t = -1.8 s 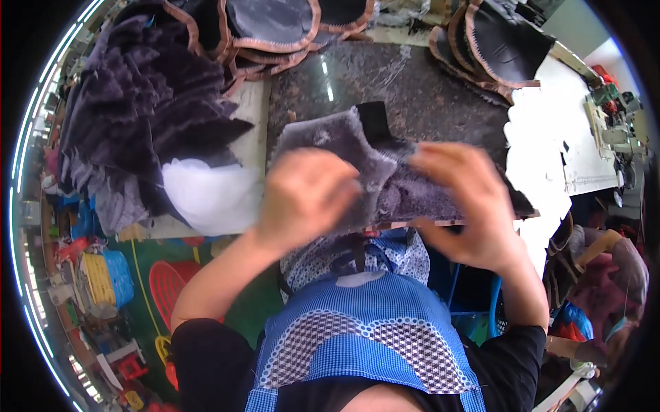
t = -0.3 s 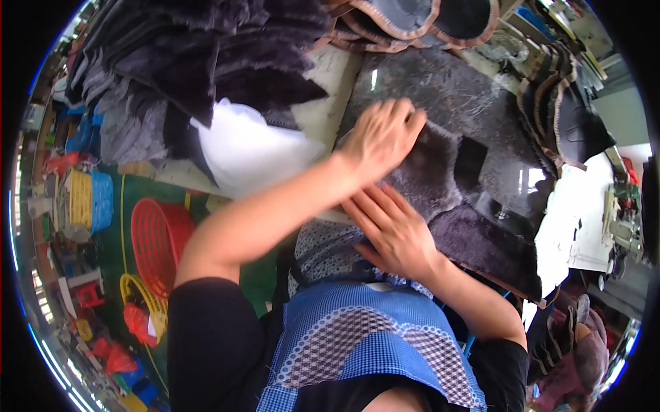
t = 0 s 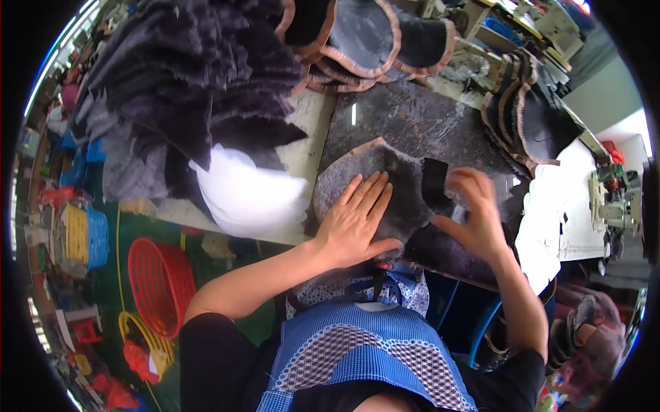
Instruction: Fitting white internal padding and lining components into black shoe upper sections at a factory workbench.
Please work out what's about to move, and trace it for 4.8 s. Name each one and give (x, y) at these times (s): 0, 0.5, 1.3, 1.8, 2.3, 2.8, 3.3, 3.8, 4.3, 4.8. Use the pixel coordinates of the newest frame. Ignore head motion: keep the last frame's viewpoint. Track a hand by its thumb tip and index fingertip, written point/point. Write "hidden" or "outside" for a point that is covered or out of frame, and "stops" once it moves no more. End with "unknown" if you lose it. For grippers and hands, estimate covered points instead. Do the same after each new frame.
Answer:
black shoe upper with fur lining attached: (418, 208) (394, 78) (429, 231) (541, 109) (543, 132) stops
black shoe upper with tan trim: (361, 36) (361, 36) (361, 36) (361, 36) (416, 7) (385, 211) (392, 216) (381, 193) stops
white notched heel padding: hidden hidden hidden hidden hidden hidden hidden (526, 256) (522, 235) (492, 267)
left hand: (398, 242)/(389, 186) (404, 43)/(421, 54) (439, 223)/(443, 221) (408, 29)/(397, 12) outside (327, 242)/(349, 221) (405, 267)/(437, 248) (500, 245)/(517, 203) (501, 251)/(515, 209) (462, 265)/(459, 259)
right hand: (442, 213)/(454, 186) (503, 103)/(543, 42) (488, 208)/(495, 210) (577, 122)/(568, 129) (597, 172)/(594, 167) (575, 223)/(574, 212) (456, 254)/(460, 226) (538, 268)/(542, 264) (536, 234)/(530, 235) (519, 282)/(511, 277)

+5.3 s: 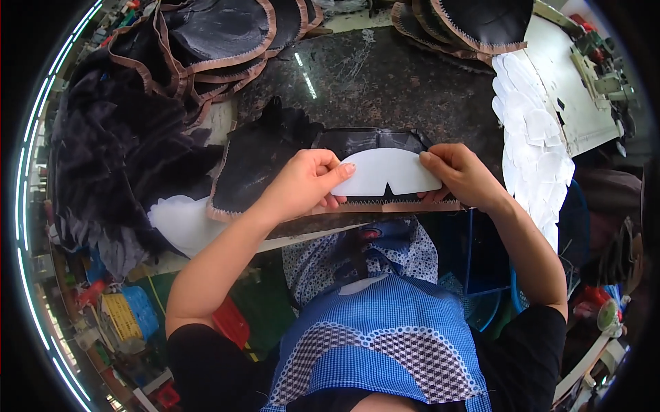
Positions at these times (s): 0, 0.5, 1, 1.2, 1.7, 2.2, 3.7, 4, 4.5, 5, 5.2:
black shoe upper with tan trim: (309, 160) (309, 160) (309, 160) (306, 166) (307, 163) (250, 181) (250, 181) (250, 181) (310, 133) (335, 129) (347, 145)
white notched heel padding: (385, 172) (389, 179) (389, 173) (388, 167) (384, 177) (422, 156) stops
white half-moon toe padding: hidden hidden hidden hidden hidden hidden (225, 222) (304, 250) (286, 168) (281, 172) (271, 167)
left hand: (354, 168)/(342, 182) (362, 223)/(376, 167) (375, 212)/(389, 149) (376, 175)/(378, 147) (371, 197)/(377, 190) (333, 231)/(322, 215) (225, 277)/(224, 247) (286, 260)/(288, 231) (300, 221)/(290, 212) (295, 221)/(278, 197) (297, 221)/(283, 201)
right hand: (421, 154)/(420, 172) (452, 136)/(464, 142) (412, 187)/(403, 159) (397, 193)/(401, 160) (418, 197)/(400, 173) (398, 155)/(374, 140) (265, 229)/(250, 228) (326, 237)/(325, 222) (289, 167)/(304, 171) (298, 176)/(321, 165) (301, 198)/(276, 181)

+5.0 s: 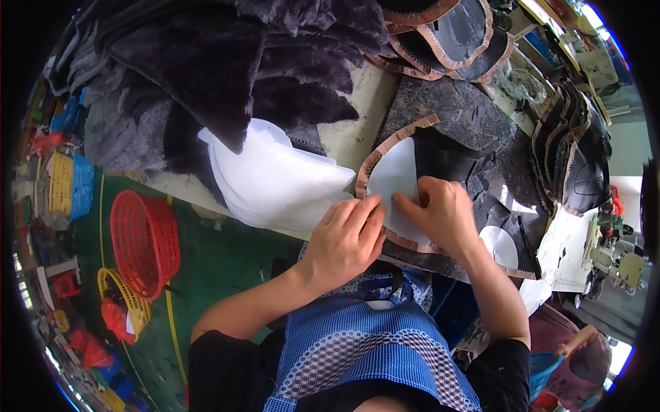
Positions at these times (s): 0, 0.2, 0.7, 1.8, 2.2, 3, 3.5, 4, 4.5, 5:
black shoe upper with tan trim: (464, 191) (459, 207) (459, 207) (459, 207) (459, 207) (459, 207) (459, 207) (459, 207) (480, 206) (472, 198)
purple-gray fur lining with black band: hidden hidden outside (380, 317) (391, 329) (422, 296) (452, 240) (451, 245) (445, 243) (448, 231)
right hand: (403, 199)/(425, 203) (403, 224)/(399, 197) unknown

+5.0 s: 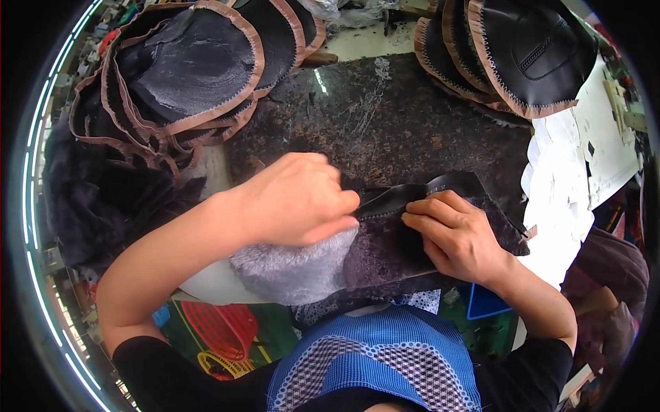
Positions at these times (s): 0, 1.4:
black shoe upper with tan trim: (366, 196) (323, 226)
purple-gray fur lining with black band: (366, 242) (325, 286)
left hand: (346, 226)/(326, 212) (293, 283)/(288, 253)
right hand: (431, 239)/(412, 219) (360, 256)/(364, 237)

